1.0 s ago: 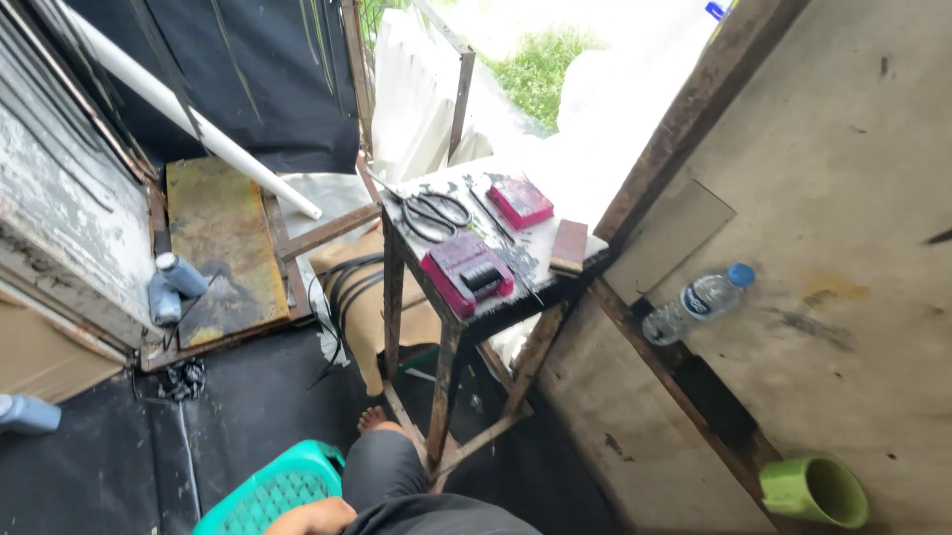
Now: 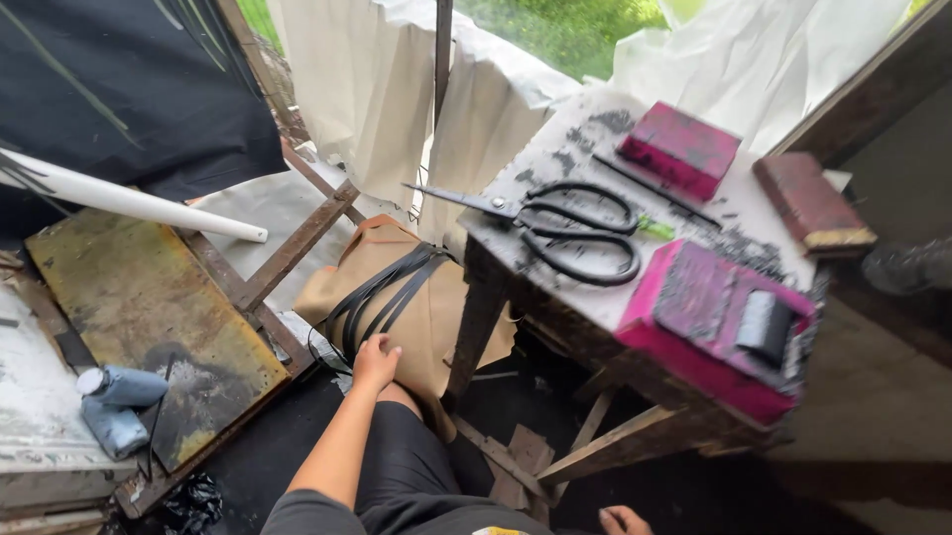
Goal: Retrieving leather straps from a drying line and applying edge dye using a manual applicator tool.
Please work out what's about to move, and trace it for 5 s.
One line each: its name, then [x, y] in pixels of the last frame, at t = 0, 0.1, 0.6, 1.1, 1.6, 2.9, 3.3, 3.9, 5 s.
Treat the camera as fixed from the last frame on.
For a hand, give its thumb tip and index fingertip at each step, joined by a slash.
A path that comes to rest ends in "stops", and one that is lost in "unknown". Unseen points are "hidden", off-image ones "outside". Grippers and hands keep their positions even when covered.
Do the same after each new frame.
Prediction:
black leather strap: [402, 305] [402, 305] [415, 312] [432, 410] [448, 385] [583, 526] outside outside [642, 460]
left hand: [398, 348]/[388, 337] [397, 337]/[384, 325] [411, 340]/[408, 336] [430, 384]/[442, 381] [358, 299]/[366, 298] outside/[579, 525] [560, 522]/[565, 508] [611, 527]/[603, 516] [610, 448]/[624, 431]
right hand: [600, 511]/[599, 513] [594, 516]/[596, 518] outside [455, 461]/[469, 486] [601, 490]/[653, 461] [588, 523]/[590, 520] outside outside outside/[759, 534]

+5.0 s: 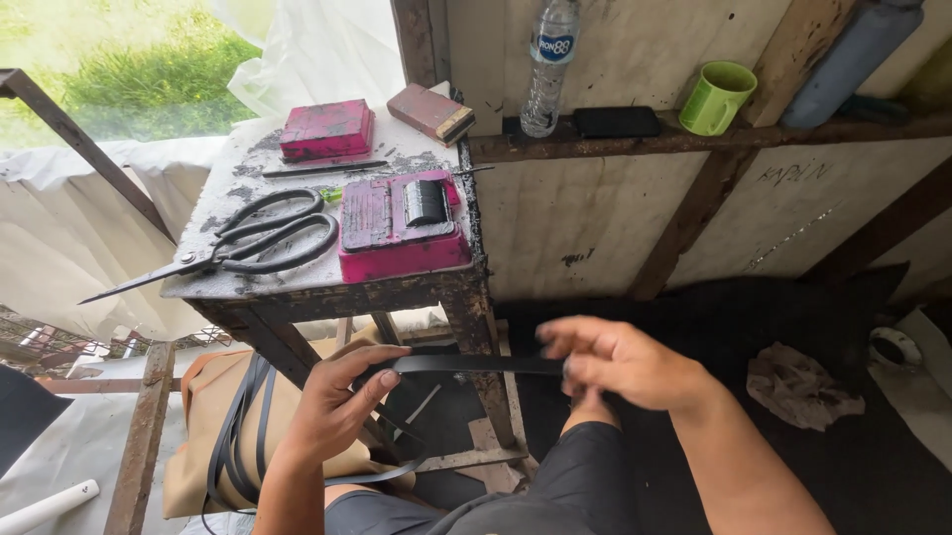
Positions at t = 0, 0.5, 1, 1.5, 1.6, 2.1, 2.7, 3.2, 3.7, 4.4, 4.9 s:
black leather strap: [424, 363] [454, 403] [453, 400] [448, 404] [448, 403] [443, 402] [440, 402] [439, 401] [433, 399] [409, 390] [394, 372]
left hand: [395, 374]/[409, 355] [442, 417]/[450, 396] [437, 412]/[443, 399] [432, 415]/[439, 400] [432, 416]/[439, 400] [427, 413]/[433, 399] [425, 413]/[432, 399] [424, 411]/[430, 398] [419, 412]/[425, 399] [383, 401]/[396, 388] [376, 389]/[383, 368]
right hand: [568, 366]/[539, 344] [570, 327]/[564, 283] [603, 268]/[608, 233] [602, 260]/[601, 227] [598, 261]/[602, 227] [605, 254]/[594, 225] [593, 245]/[596, 231] [583, 251]/[589, 227] [602, 238]/[581, 226] [571, 275]/[532, 286] [504, 346]/[500, 353]

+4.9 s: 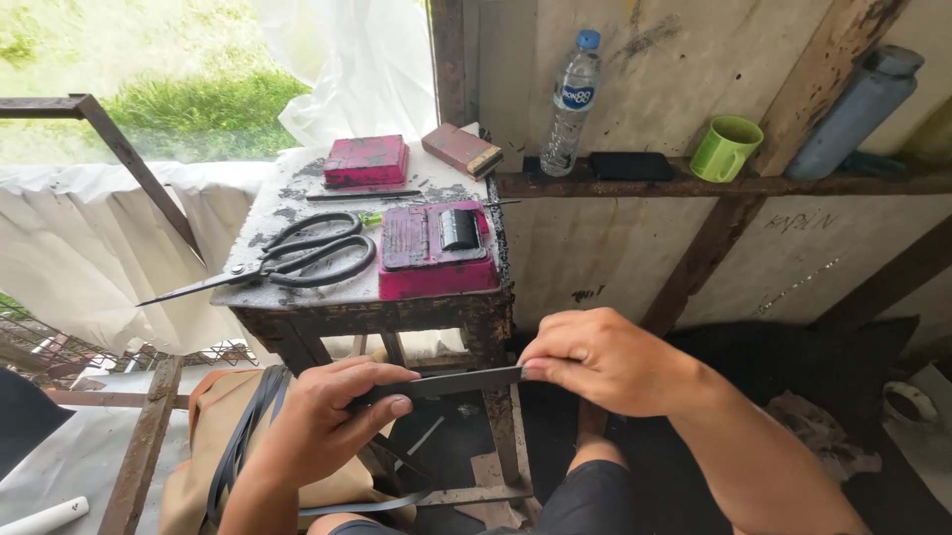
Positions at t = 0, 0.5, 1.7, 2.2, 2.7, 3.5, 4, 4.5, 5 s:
black leather strap: [424, 386] [304, 354] [369, 203] [346, 131] [332, 142] [322, 148] [300, 154] [280, 177] [270, 206]
left hand: [405, 402]/[412, 383] [219, 386]/[235, 363] [305, 216]/[311, 210] [296, 165]/[295, 159] [291, 163]/[290, 157] [273, 173]/[271, 167] [245, 176]/[247, 174] [214, 184]/[217, 178] [198, 201]/[197, 197]
right hand: [531, 366]/[525, 373] [583, 296]/[576, 304] [575, 196]/[569, 200] [509, 189]/[495, 189] [456, 209]/[456, 194] [460, 211]/[458, 204] [457, 214]/[441, 204] [450, 217]/[425, 200] [449, 222]/[434, 223]

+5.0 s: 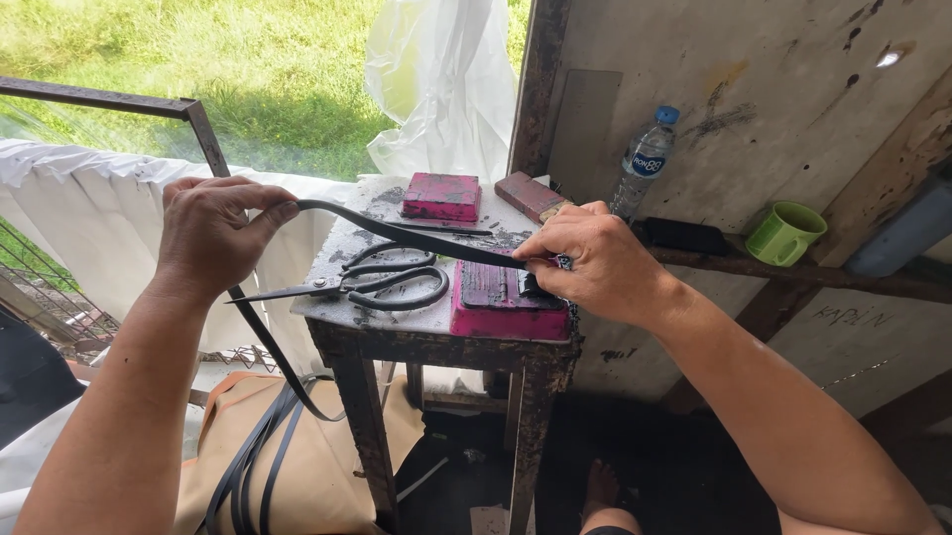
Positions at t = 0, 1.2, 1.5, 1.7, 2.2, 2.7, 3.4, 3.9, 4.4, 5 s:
black leather strap: [364, 223] [433, 256] [465, 258] [486, 260] [541, 261] [565, 259] [380, 225] [363, 242] [458, 257] [558, 263]
left hand: [295, 208]/[294, 205] [363, 250]/[370, 248] [398, 252]/[400, 253] [427, 261]/[424, 263] [484, 259]/[477, 267] [514, 258]/[513, 257] [281, 212]/[284, 203] [263, 229]/[269, 227] [362, 256]/[359, 262] [462, 262]/[457, 268]
right hand: [531, 264]/[518, 262] [624, 270]/[610, 269] [659, 269]/[647, 268] [678, 277]/[671, 272] [733, 277]/[723, 276] [767, 278]/[754, 274] [546, 259]/[531, 256] [527, 264]/[513, 264] [622, 269]/[609, 268] [712, 277]/[700, 274]

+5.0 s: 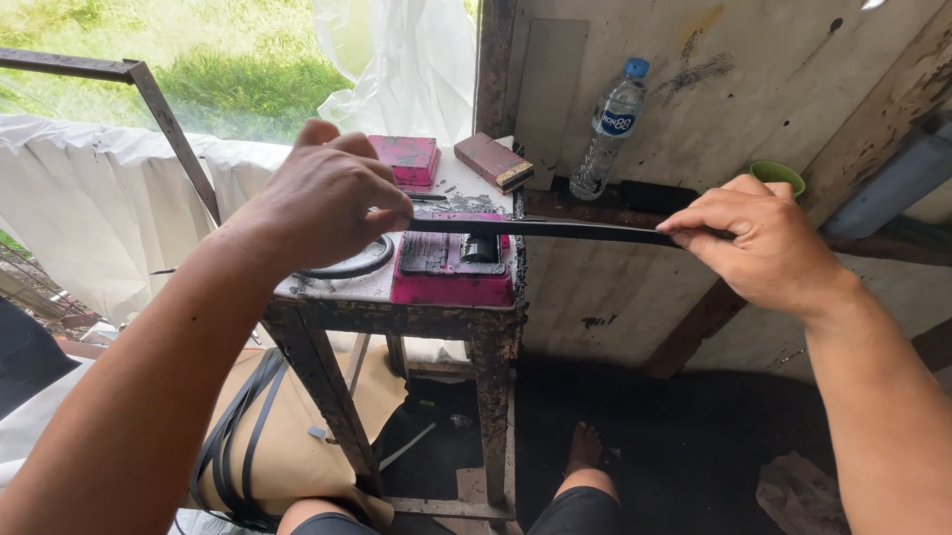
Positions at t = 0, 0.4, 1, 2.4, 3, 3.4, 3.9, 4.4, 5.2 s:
black leather strap: [513, 227] [559, 231] [585, 233] [425, 226] [457, 226] [522, 229] [574, 232] [574, 235] [445, 221]
left hand: [412, 228]/[408, 233] [467, 232]/[463, 232] [501, 218]/[499, 222] [341, 229]/[344, 219] [376, 229]/[376, 226] [437, 228]/[431, 227] [491, 229]/[489, 227] [510, 220]/[509, 217] [361, 223]/[356, 215]
right hand: [674, 239]/[663, 236] [729, 241]/[718, 234] [760, 259]/[736, 249] [530, 223]/[516, 225] [559, 225]/[540, 224] [614, 227]/[598, 226] [659, 239]/[645, 235] [657, 237]/[623, 239] [538, 225]/[516, 219]

